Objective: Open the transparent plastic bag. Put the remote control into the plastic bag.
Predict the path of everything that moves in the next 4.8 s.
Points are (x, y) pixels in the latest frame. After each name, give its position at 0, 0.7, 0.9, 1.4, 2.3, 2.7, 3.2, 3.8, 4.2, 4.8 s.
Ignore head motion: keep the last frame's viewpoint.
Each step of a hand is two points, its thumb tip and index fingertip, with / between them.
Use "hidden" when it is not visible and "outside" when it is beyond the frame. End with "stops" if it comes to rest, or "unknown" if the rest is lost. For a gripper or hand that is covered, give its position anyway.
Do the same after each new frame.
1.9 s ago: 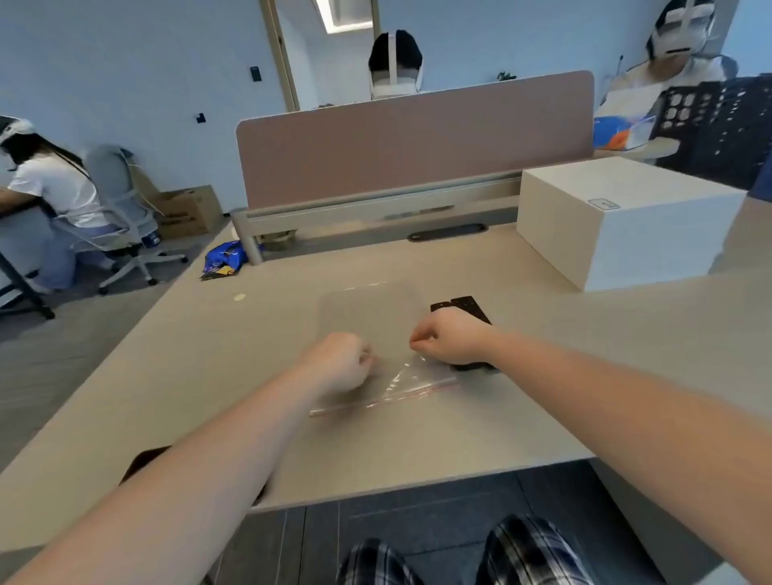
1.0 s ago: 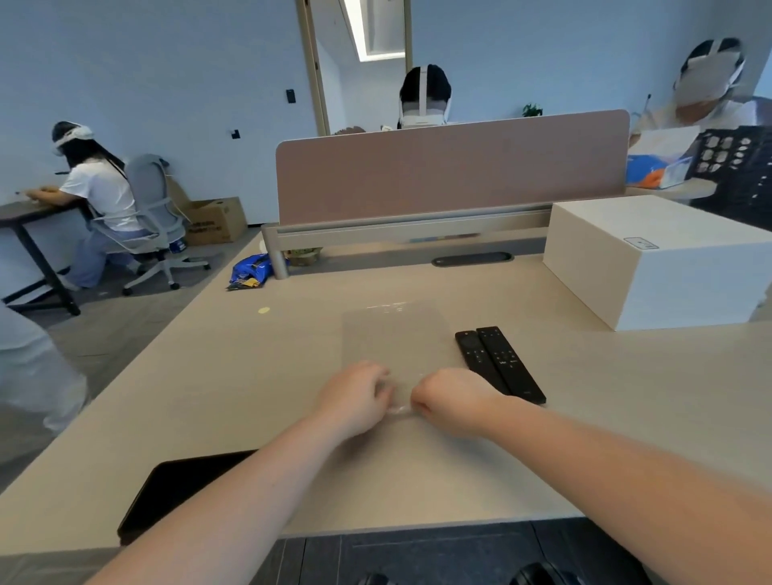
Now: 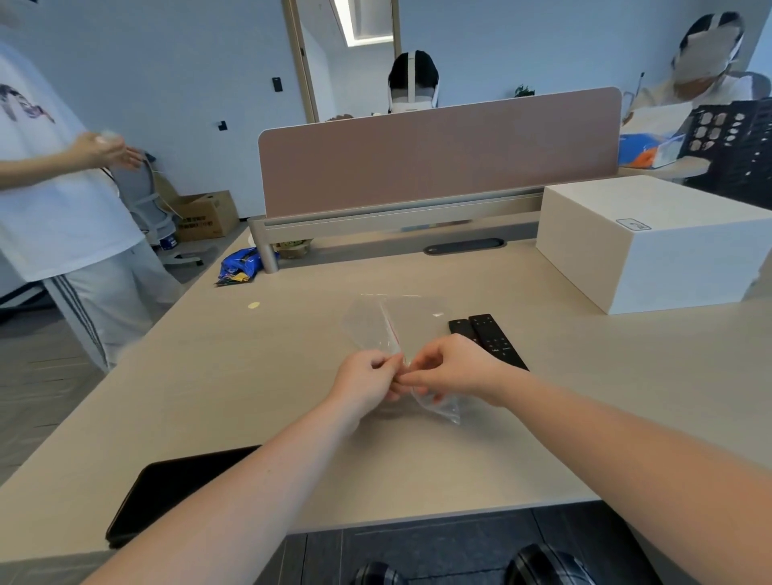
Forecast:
transparent plastic zip bag: (401, 350) (404, 345) (416, 347) (409, 356) (402, 361) (392, 354) (389, 351) (399, 331) (415, 341) (415, 340)
shorter black remote control: (462, 330) (462, 330) (462, 330) (462, 330) (462, 330) (459, 351) (449, 300) (439, 357) (412, 353) (399, 348)
left hand: (400, 356)/(409, 375) (385, 392)/(398, 398) (382, 403)/(391, 416) (376, 335)/(374, 338) (382, 328)/(383, 336) (367, 317)/(365, 320) (365, 316)/(368, 331) (373, 310)/(379, 327) (401, 324)/(405, 330) (392, 329)/(395, 334)
right hand: (399, 378)/(411, 381) (454, 326)/(452, 335) (475, 296)/(475, 306) (449, 320)/(452, 325) (462, 365)/(479, 353) (473, 369)/(476, 358) (469, 314)/(476, 303) (460, 363)/(463, 364) (417, 354)/(424, 361) (408, 365)/(417, 355)

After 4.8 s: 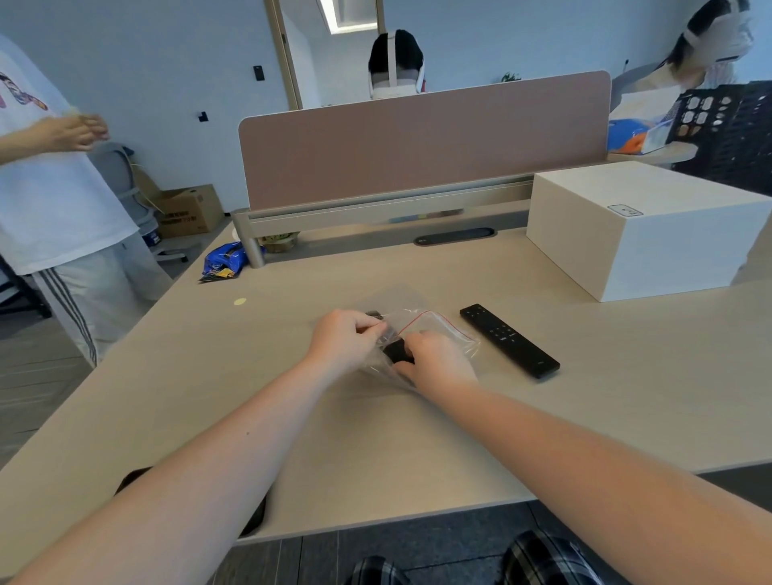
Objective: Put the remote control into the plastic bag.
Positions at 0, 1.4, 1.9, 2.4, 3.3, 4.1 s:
longer black remote control: (509, 340) (448, 378) (435, 355) (406, 324) (408, 321) (401, 320)
left hand: (383, 322)/(387, 328) (374, 323)/(377, 344) (382, 326)/(382, 333) (377, 332)/(378, 336) (380, 334)/(381, 341) (364, 373)/(368, 346)
right hand: (400, 359)/(409, 348) (467, 392)/(454, 364) (446, 393)/(458, 387) (423, 344)/(420, 328) (465, 351)/(450, 350) (485, 344)/(457, 328)

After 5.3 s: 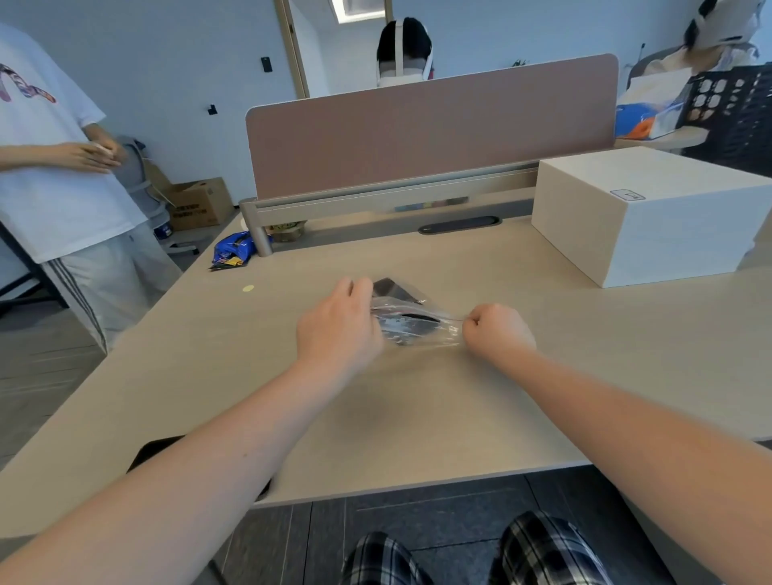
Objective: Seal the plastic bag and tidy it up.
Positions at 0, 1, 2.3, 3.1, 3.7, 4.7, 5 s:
transparent plastic zip bag: (405, 316) (398, 321) (386, 321) (388, 321) (386, 321) (385, 323) (390, 329)
left hand: (372, 304)/(367, 298) (394, 395)/(384, 338) (379, 358)/(366, 371) (379, 358)/(371, 369) (368, 354)/(367, 361) (367, 364)/(365, 374) (368, 383)/(363, 398)
right hand: (478, 321)/(472, 332) (485, 308)/(469, 301) (393, 351)/(400, 361) (404, 355)/(407, 366) (402, 343)/(405, 357) (468, 332)/(463, 348) (509, 347)/(493, 349)

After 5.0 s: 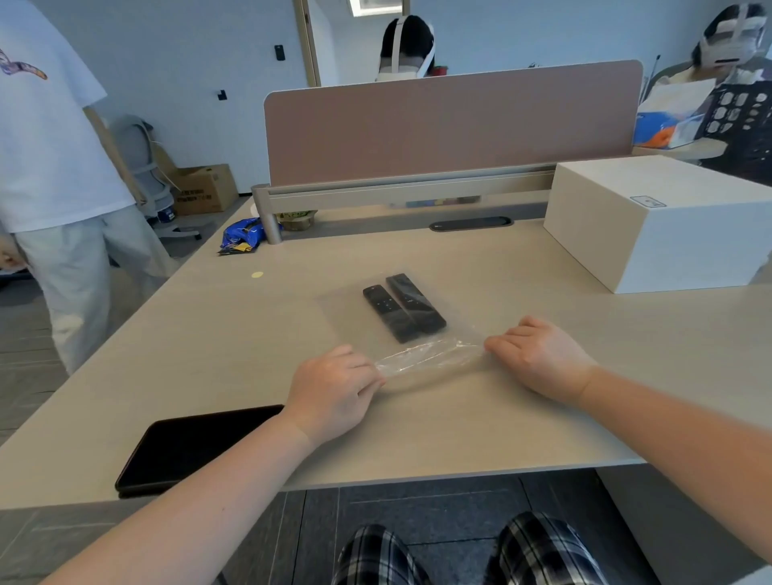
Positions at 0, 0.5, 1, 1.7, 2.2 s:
transparent plastic zip bag: (404, 322) (410, 331) (421, 323) (507, 271) (515, 256)
shorter black remote control: (391, 312) (391, 312) (402, 306) (500, 252) (513, 239)
longer black remote control: (415, 303) (415, 303) (424, 293) (518, 247) (530, 234)
left hand: (382, 375)/(375, 389) (334, 323)/(333, 336) (360, 313)/(355, 295) (449, 255)/(460, 251) (466, 243)/(473, 240)
right hand: (521, 347)/(505, 348) (480, 310)/(473, 307) (457, 295)/(455, 284) (560, 255)/(555, 242) (570, 242)/(564, 239)

